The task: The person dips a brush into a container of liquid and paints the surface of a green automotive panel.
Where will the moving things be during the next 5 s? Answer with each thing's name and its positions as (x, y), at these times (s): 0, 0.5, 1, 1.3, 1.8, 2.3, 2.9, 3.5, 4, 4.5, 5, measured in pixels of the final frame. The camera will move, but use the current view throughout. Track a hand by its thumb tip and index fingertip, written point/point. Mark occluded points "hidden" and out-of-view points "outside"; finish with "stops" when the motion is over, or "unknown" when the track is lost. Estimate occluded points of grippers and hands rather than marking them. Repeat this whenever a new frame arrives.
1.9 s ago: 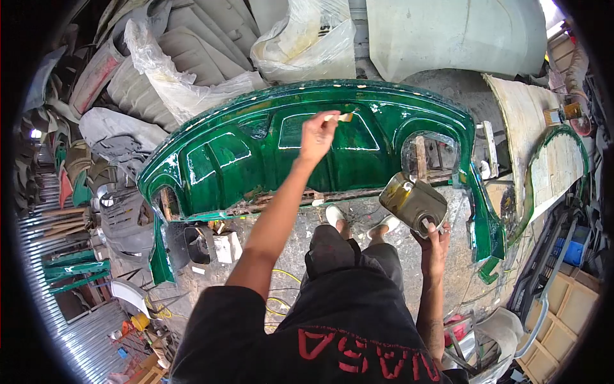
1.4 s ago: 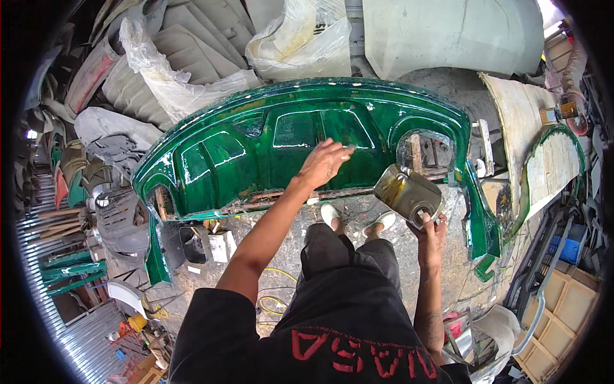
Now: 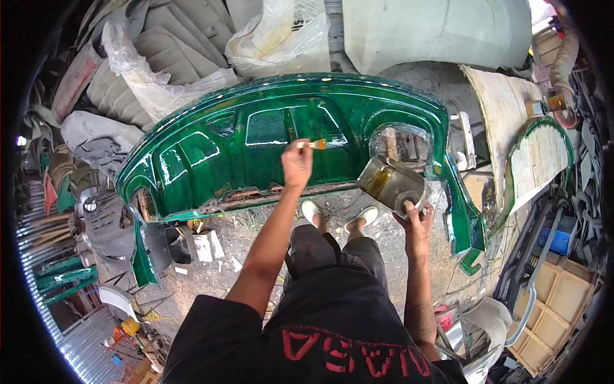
small paintbrush with pale handle: (313, 145) (335, 166) (320, 167) (356, 171) (362, 173) (308, 180) (309, 168) (325, 161) (349, 147) (353, 148) (355, 141)
cut-open metal can: (392, 186) (372, 179) (400, 209) (413, 230) (418, 243) (411, 259) (394, 271) (386, 272) (385, 271) (381, 263) (380, 235)
left hand: (308, 142)/(308, 139) (327, 163)/(329, 161) (321, 169)/(316, 169) (361, 170)/(355, 169) (361, 174)/(360, 170) (315, 174)/(311, 172) (310, 167)/(307, 165) (326, 160)/(322, 157) (350, 146)/(346, 144) (351, 149)/(349, 147) (354, 142)/(348, 139)
right hand: (410, 205)/(419, 198) (375, 196)/(397, 185) (411, 232)/(422, 227) (420, 255)/(428, 252) (425, 268)/(433, 259) (415, 284)/(423, 277) (393, 299)/(400, 296) (381, 301)/(392, 298) (380, 299)/(391, 296) (378, 290)/(390, 288) (380, 262)/(391, 261)

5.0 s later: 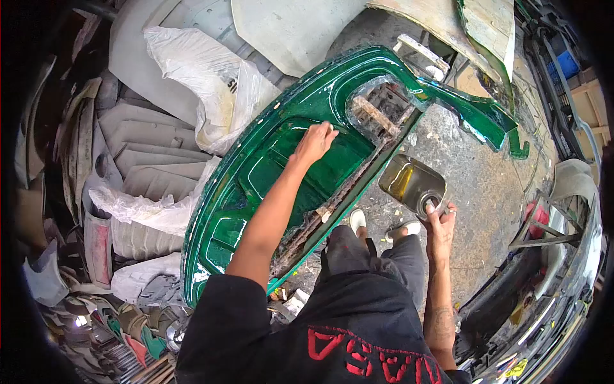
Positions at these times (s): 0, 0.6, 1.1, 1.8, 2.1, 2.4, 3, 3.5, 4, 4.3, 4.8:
small paintbrush with pale handle: (335, 131) (302, 167) (309, 157) (305, 160) (306, 150) (283, 138) (288, 137) (284, 143) (272, 153) (300, 173) (339, 137)
cut-open metal can: (413, 185) (385, 163) (351, 154) (415, 169) (439, 170) (451, 159) (461, 146) (454, 148) (430, 145) (423, 125) (422, 85)
left hand: (335, 132)/(329, 134) (304, 170)/(302, 164) (306, 161)/(307, 155) (303, 165)/(307, 161) (313, 163)/(312, 152) (287, 146)/(288, 136) (295, 150)/(293, 139) (287, 152)/(287, 144) (273, 162)/(275, 152) (308, 188)/(306, 176) (340, 140)/(337, 137)
right hand: (430, 207)/(441, 199) (404, 178)/(416, 169) (357, 166)/(380, 156) (435, 187)/(444, 179) (460, 188)/(466, 181) (475, 175)/(479, 167) (487, 160)/(487, 146) (482, 162)/(481, 149) (461, 158)/(462, 143) (456, 129)/(454, 120) (452, 82)/(445, 76)

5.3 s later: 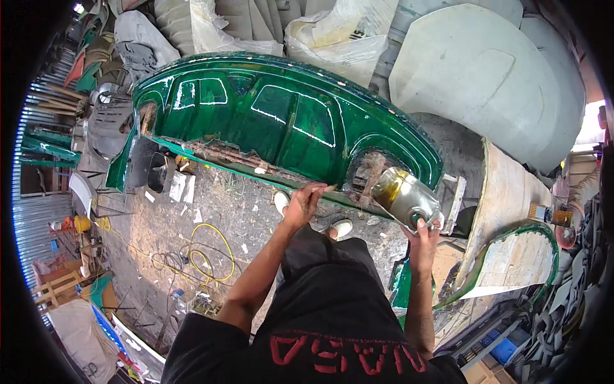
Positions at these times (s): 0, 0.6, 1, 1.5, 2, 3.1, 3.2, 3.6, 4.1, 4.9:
small paintbrush with pale handle: (325, 189) (326, 136) (325, 131) (272, 73) (254, 64) (255, 76) (254, 75) (281, 76) (319, 91) (292, 117)
cut-open metal can: (406, 200) (399, 190) (364, 152) (321, 90) (367, 126) (371, 163) (369, 163) (367, 162) (391, 171) (320, 120)
left hand: (324, 191)/(328, 186) (322, 136)/(325, 133) (321, 134)/(326, 129) (260, 72)/(268, 70) (255, 73)/(259, 67) (252, 84)/(255, 82) (255, 85)/(257, 78) (276, 77)/(282, 76) (319, 96)/(324, 91) (290, 116)/(295, 111)
right hand: (421, 222)/(429, 214) (416, 214)/(426, 203) (376, 172)/(393, 163) (325, 102)/(353, 105) (381, 147)/(395, 151) (388, 189)/(403, 182) (385, 189)/(398, 183) (377, 188)/(386, 186) (407, 199)/(415, 194) (319, 138)/(345, 129)

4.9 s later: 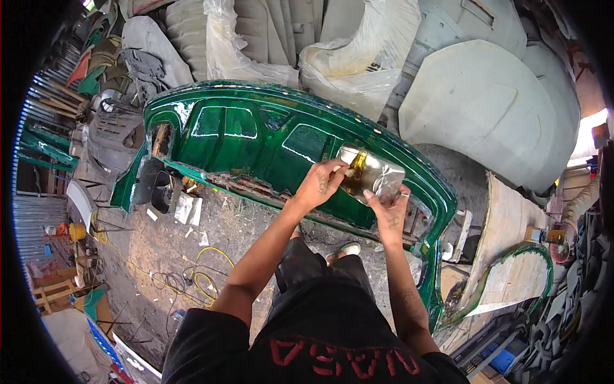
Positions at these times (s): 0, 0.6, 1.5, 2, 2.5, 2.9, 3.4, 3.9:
small paintbrush with pale handle: (343, 170) (300, 141) (314, 145) (309, 175) (307, 185) (326, 130) (319, 157) (319, 152)
cut-open metal can: (369, 175) (366, 155) (401, 223) (411, 235) (413, 244) (417, 246) (413, 243) (394, 244)
left hand: (343, 169)/(345, 164) (289, 144)/(294, 142) (305, 157)/(315, 145) (308, 168)/(310, 172) (305, 191)/(312, 182) (321, 140)/(328, 133) (316, 154)/(318, 155) (310, 158)/(317, 151)
right hand: (370, 192)/(391, 184) (376, 173)/(389, 174) (414, 251)/(417, 241) (425, 260)/(431, 250) (427, 267)/(431, 255) (432, 271)/(437, 258) (426, 269)/(432, 257) (406, 273)/(413, 260)

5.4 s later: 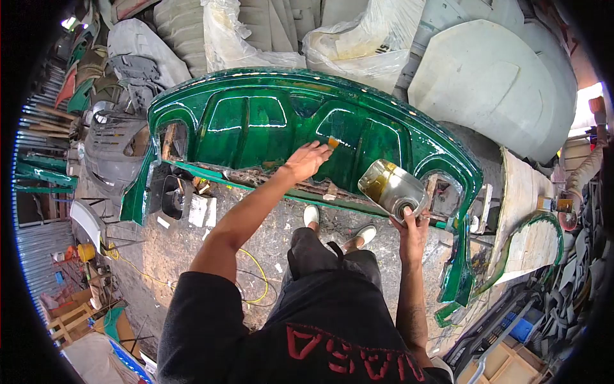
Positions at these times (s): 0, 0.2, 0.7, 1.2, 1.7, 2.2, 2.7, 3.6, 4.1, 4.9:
small paintbrush with pale handle: (330, 146) (339, 125) (351, 169) (321, 168) (334, 177) (346, 184) (337, 181) (344, 160) (328, 162) (323, 145)
cut-open metal can: (392, 190) (393, 191) (381, 185) (383, 194) (412, 230) (419, 262) (416, 284) (391, 264) (388, 267) (376, 227)
left hand: (324, 158)/(334, 148) (333, 142)/(342, 128) (351, 171)/(354, 167) (313, 163)/(315, 163) (332, 174)/(333, 173) (346, 180)/(347, 179) (336, 177)/(338, 176) (343, 155)/(346, 157) (321, 161)/(329, 160) (325, 141)/(326, 144)
right hand: (410, 210)/(416, 201) (410, 212)/(416, 205) (384, 202)/(402, 195) (390, 212)/(404, 207) (420, 254)/(428, 251) (423, 287)/(432, 281) (419, 309)/(426, 303) (390, 292)/(402, 287) (387, 296)/(397, 292) (379, 257)/(392, 253)

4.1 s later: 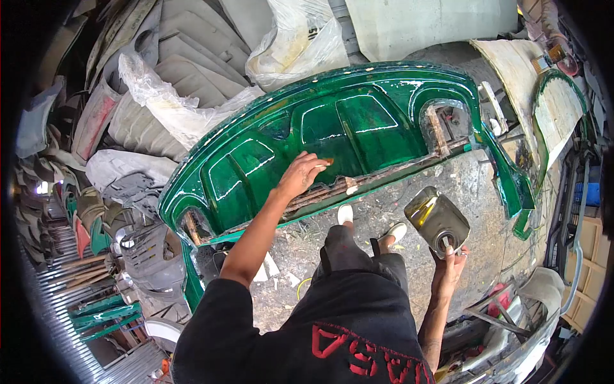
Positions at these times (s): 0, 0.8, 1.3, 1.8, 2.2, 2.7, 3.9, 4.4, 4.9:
small paintbrush with pale handle: (325, 162) (312, 151) (306, 123) (296, 113) (300, 161) (304, 160) (295, 125) (295, 124) (309, 175)
cut-open metal can: (436, 221) (402, 192) (399, 185) (395, 186) (376, 174) (344, 165) (410, 201) (410, 201) (411, 195)
left hand: (319, 166)/(326, 160) (311, 147)/(314, 149) (302, 141)/(307, 132) (294, 124)/(297, 120) (298, 166)/(301, 161) (299, 159)/(304, 156) (291, 140)/(296, 130) (291, 123)/(296, 119) (305, 187)/(310, 178)
right hand: (450, 248)/(459, 238) (420, 218)/(432, 206) (418, 211)/(430, 197) (415, 210)/(428, 196) (390, 194)/(405, 180) (346, 182)/(374, 165) (427, 224)/(438, 214) (430, 224)/(441, 213) (429, 220)/(441, 209)

